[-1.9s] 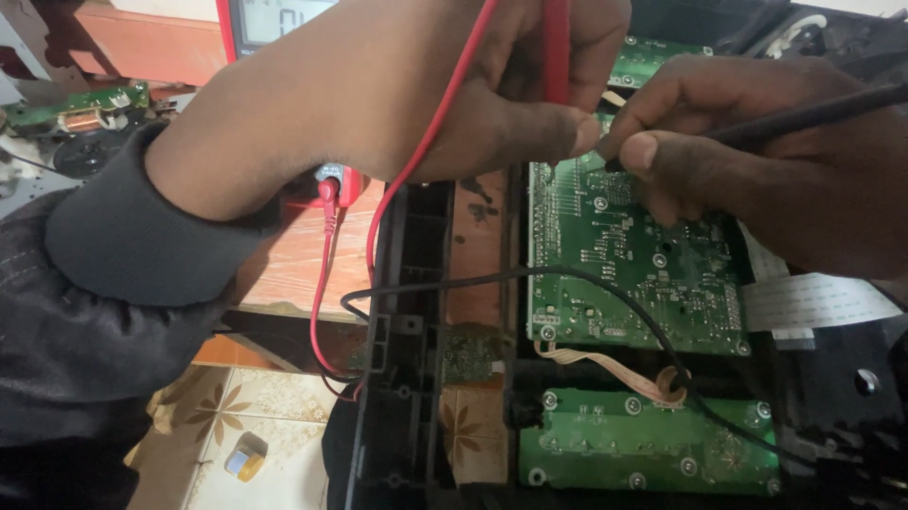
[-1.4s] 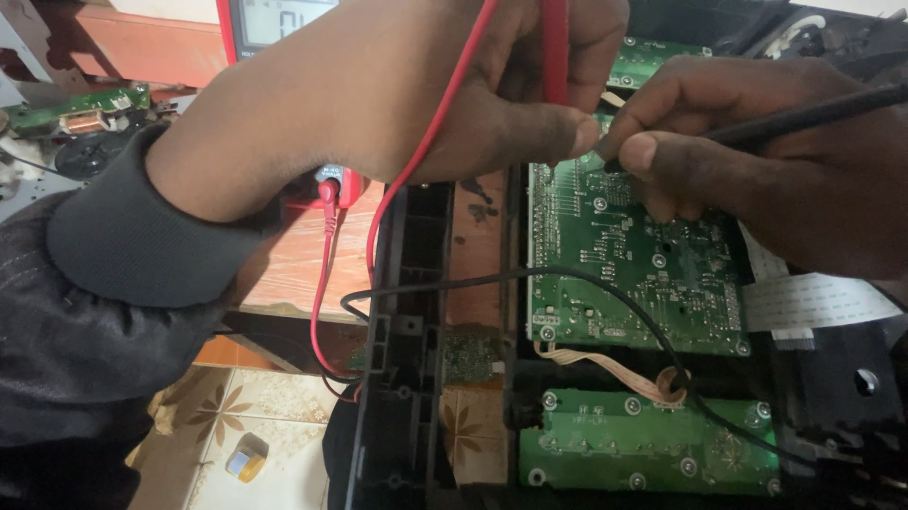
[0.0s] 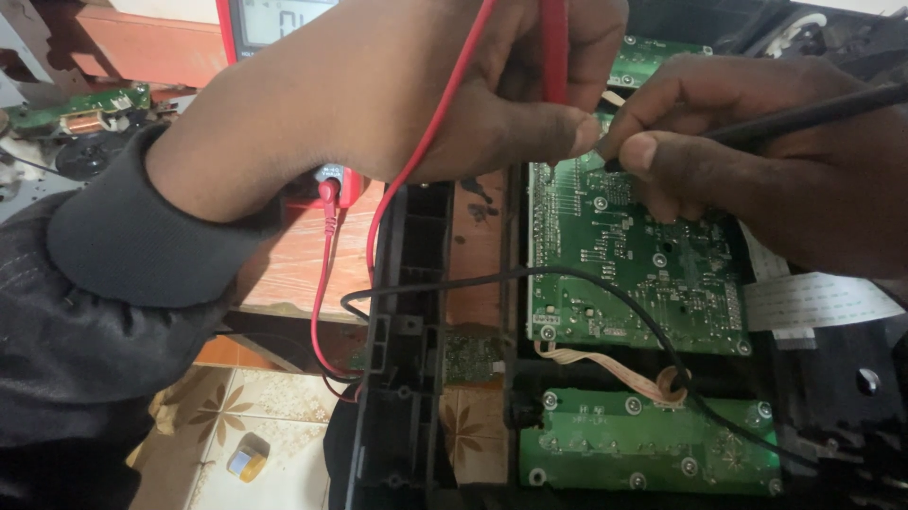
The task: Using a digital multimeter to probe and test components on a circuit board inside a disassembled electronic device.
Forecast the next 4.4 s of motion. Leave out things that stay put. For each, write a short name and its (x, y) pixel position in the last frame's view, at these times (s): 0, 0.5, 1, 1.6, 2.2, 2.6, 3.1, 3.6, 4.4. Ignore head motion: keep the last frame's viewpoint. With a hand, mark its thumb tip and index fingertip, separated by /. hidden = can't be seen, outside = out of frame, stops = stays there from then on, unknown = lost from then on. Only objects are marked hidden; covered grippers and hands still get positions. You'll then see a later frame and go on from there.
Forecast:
left hand: (598, 128)/(556, 112) (595, 130)/(560, 103) (598, 128)/(556, 112) (598, 124)/(563, 111) (596, 132)/(551, 116) (600, 128)/(550, 112) (599, 130)/(546, 114) (589, 133)/(537, 114) (577, 133)/(524, 120)
right hand: (642, 156)/(606, 153) (638, 152)/(609, 156) (639, 146)/(606, 149) (637, 149)/(606, 154) (632, 149)/(607, 161) (635, 153)/(609, 155) (634, 152)/(606, 159) (635, 153)/(616, 168) (630, 155)/(610, 175)

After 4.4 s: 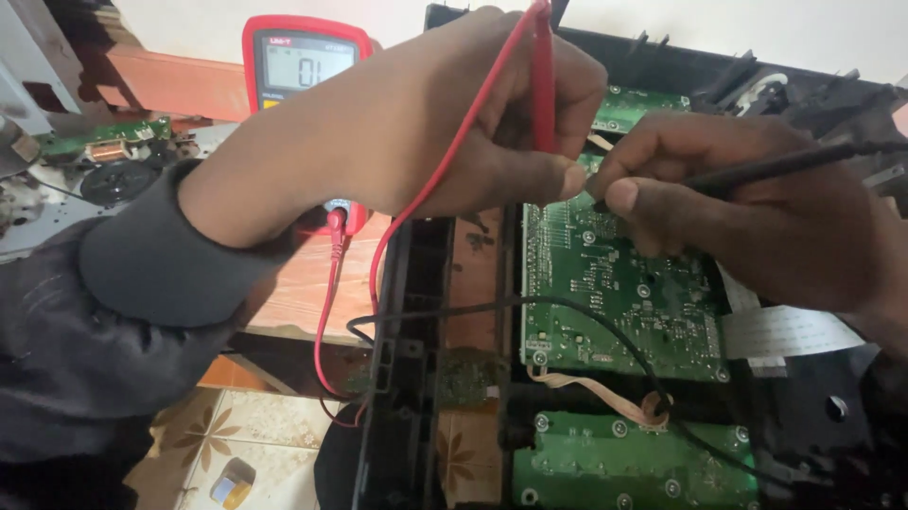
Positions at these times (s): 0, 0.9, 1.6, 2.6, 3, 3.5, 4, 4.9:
right hand: (619, 195)/(601, 212) (636, 204)/(613, 201) (628, 210)/(597, 202) (628, 210)/(594, 206) (630, 209)/(595, 199) (623, 203)/(598, 209) stops

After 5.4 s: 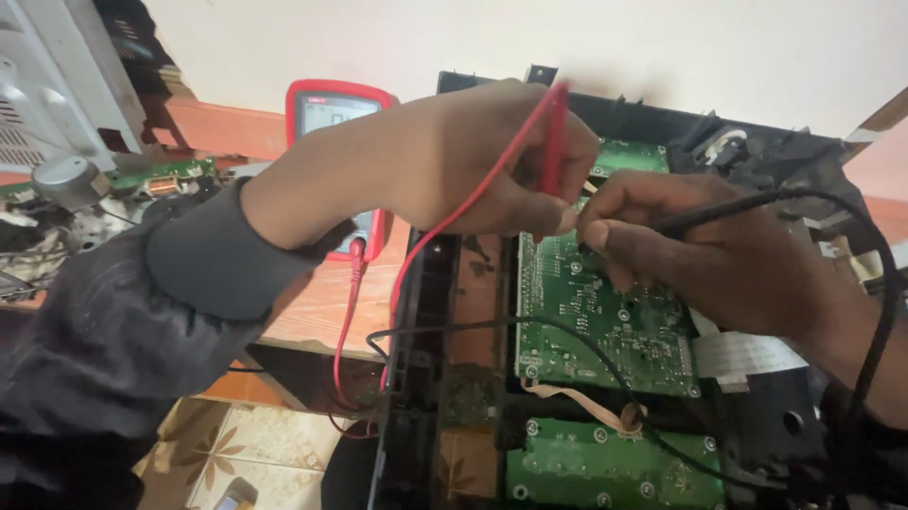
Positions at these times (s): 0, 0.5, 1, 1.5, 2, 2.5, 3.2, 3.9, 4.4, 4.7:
red multimeter probe: (552, 167) (573, 154) (560, 157) (567, 150) (562, 153) (566, 150) (566, 147) (566, 150) stops
black multimeter probe: (684, 220) (686, 226) (679, 201) (675, 200) (679, 206) (679, 207) (677, 228) stops
left hand: (560, 214)/(536, 214) (573, 216)/(551, 216) (578, 215)/(543, 218) (574, 196)/(550, 192) (566, 194)/(546, 187) (576, 194)/(543, 192) (570, 195)/(542, 183) (585, 193)/(544, 183) stops
right hand: (591, 233)/(597, 268) (591, 242)/(603, 277) (595, 234)/(596, 251) (593, 216)/(596, 226) (596, 221)/(597, 225) (602, 224)/(599, 229) (597, 239)/(594, 240) stops

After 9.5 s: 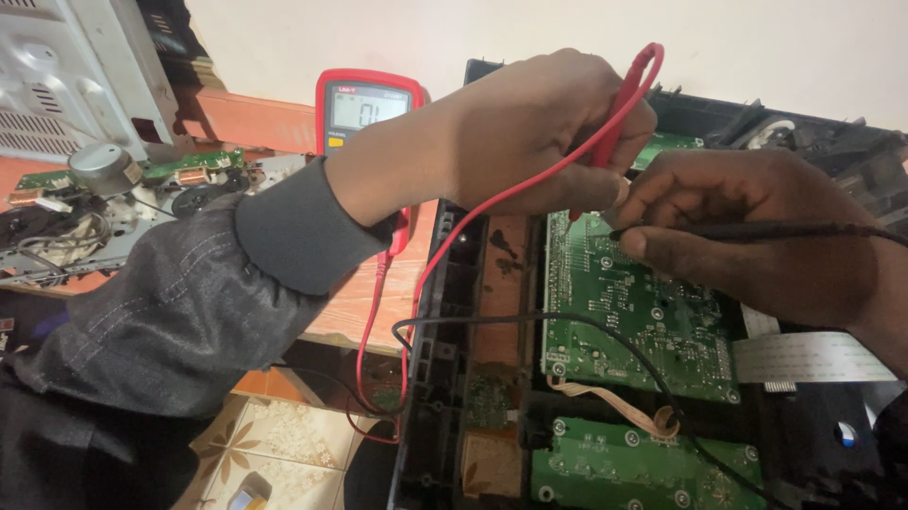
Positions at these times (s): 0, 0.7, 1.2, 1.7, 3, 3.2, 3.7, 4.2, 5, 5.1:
red multimeter probe: (609, 140) (609, 139) (610, 140) (608, 146) (610, 144) (609, 144) (611, 156) stops
black multimeter probe: (721, 231) (720, 232) (720, 232) (719, 232) (728, 204) (713, 158) (749, 136) (736, 144) stops
left hand: (617, 196)/(589, 183) (622, 196)/(593, 185) (622, 194)/(591, 186) (616, 197)/(589, 179) (619, 201)/(602, 176) (622, 201)/(586, 183) (624, 205)/(613, 213) (615, 207)/(620, 215) stops
right hand: (625, 250)/(620, 242) (624, 250)/(620, 242) (623, 253)/(619, 244) (627, 247)/(625, 247) (648, 221)/(645, 202) (662, 188)/(655, 190) (678, 148)/(681, 196) (669, 161)/(679, 205) (664, 163)/(667, 198) (668, 163)/(668, 188)

